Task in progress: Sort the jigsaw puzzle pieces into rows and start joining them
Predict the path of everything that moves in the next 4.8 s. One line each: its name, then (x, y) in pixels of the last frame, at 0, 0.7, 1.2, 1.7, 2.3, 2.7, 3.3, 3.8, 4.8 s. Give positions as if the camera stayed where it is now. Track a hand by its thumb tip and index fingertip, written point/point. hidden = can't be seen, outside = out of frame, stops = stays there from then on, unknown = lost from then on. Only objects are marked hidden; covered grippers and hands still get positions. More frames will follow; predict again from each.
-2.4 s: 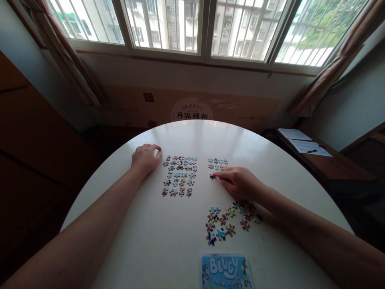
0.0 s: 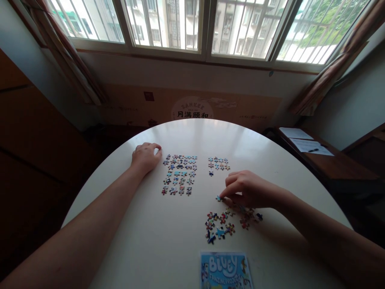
light blue puzzle piece: (219, 198) (223, 180) (223, 178) (218, 175) stops
yellow and blue puzzle piece: (230, 211) (230, 211) (230, 211) (230, 211) (230, 211) (230, 212) (227, 179) (224, 175) (224, 174)
right hand: (226, 198)/(220, 204) (224, 183)/(221, 186) (229, 177)/(225, 180) (222, 177)/(217, 179) (225, 174)/(221, 176) (235, 210)/(229, 218) (229, 179)/(224, 182) (226, 176)/(222, 178) (239, 201)/(236, 205)

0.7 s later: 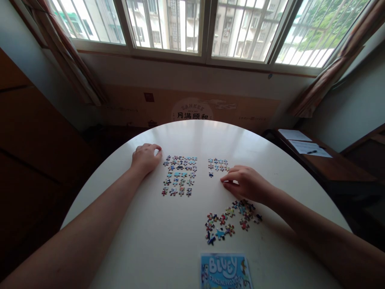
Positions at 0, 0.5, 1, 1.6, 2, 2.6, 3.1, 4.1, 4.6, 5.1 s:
light blue puzzle piece: (223, 181) (223, 179) (218, 176) stops
yellow and blue puzzle piece: (230, 212) (230, 212) (230, 212) (230, 212) (229, 213) (227, 180) (224, 176) stops
dark multicolored puzzle piece: (235, 205) (235, 205) (235, 205) (235, 205) (235, 205) (235, 205) (235, 205) (234, 204) (233, 181) (231, 177)
right hand: (224, 184)/(221, 187) (229, 179)/(224, 181) (222, 179)/(217, 180) (225, 175)/(221, 177) (234, 211)/(229, 219) (229, 180)/(224, 183) (226, 177)/(222, 179) (238, 202)/(236, 206) (236, 178)/(231, 185) (234, 175)/(230, 178)

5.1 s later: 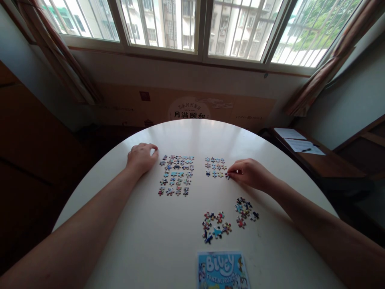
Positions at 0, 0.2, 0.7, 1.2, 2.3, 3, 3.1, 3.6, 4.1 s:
blue patterned puzzle piece: (212, 216) (212, 216) (212, 216) (212, 216) (210, 184) stops
red and dark patterned puzzle piece: (207, 215) (207, 215) (207, 215) (207, 215) (207, 215) (207, 215) (207, 215) (209, 202) (216, 186)
right hand: (230, 174)/(227, 177) (229, 173)/(226, 176) (229, 173)/(226, 176) (234, 179)/(233, 182) (216, 189)/(210, 192) (216, 187)/(208, 189) (219, 184)/(209, 188) (218, 202)/(211, 209) (219, 187)/(218, 191)

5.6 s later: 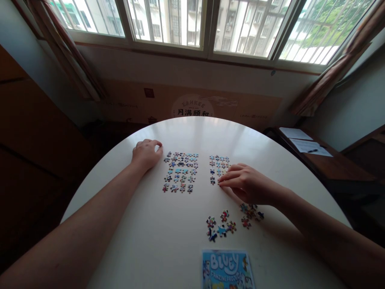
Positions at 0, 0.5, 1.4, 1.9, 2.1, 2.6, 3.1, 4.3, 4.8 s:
black and tan patterned puzzle piece: (211, 222) (211, 222) (228, 186) (227, 182) stops
red and pink puzzle piece: (225, 216) (225, 216) (225, 216) (225, 216) (225, 216) (225, 216) (225, 216) (231, 197) (239, 191)
right hand: (230, 187)/(218, 191) (227, 208)/(215, 215) (233, 187)/(231, 194) (230, 182)/(228, 187) (230, 182)/(228, 187) (224, 188)/(218, 189) (230, 179)/(228, 184) (236, 194)/(235, 200) (244, 187)/(244, 196)

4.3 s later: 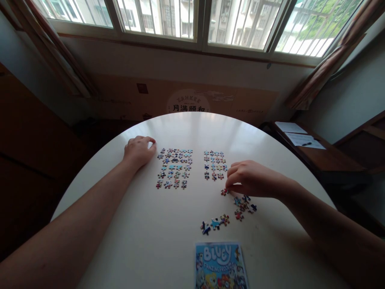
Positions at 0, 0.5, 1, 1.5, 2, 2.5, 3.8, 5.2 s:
red and pink puzzle piece: (224, 192) (233, 185) (233, 180) (228, 178) (228, 178) (228, 177) hidden hidden
dark blue puzzle piece: (206, 229) (206, 229) (206, 229) (206, 229) (206, 229) (206, 229) (206, 229) (207, 186)
right hand: (229, 189)/(228, 194) (238, 181)/(238, 190) (238, 179)/(233, 184) (231, 175)/(228, 181) (235, 178)/(229, 181) (234, 178)/(228, 180) (220, 216)/(212, 210) (213, 198)/(206, 186)

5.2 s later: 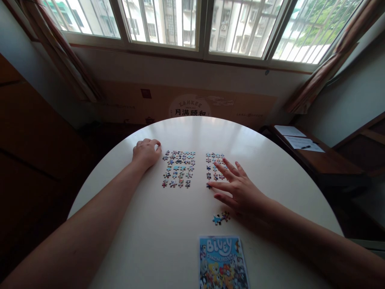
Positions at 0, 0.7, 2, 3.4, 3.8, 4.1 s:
bright sky-blue puzzle piece: (217, 219) (217, 201) (217, 187) stops
orange multicolored puzzle piece: (226, 216) (226, 216) (226, 216) (226, 192) (226, 188) (225, 186)
right hand: (215, 196)/(208, 185) (225, 203)/(220, 204) (221, 189)/(219, 190) (230, 192)/(227, 198) (230, 192)/(227, 195) (228, 190)/(223, 193)

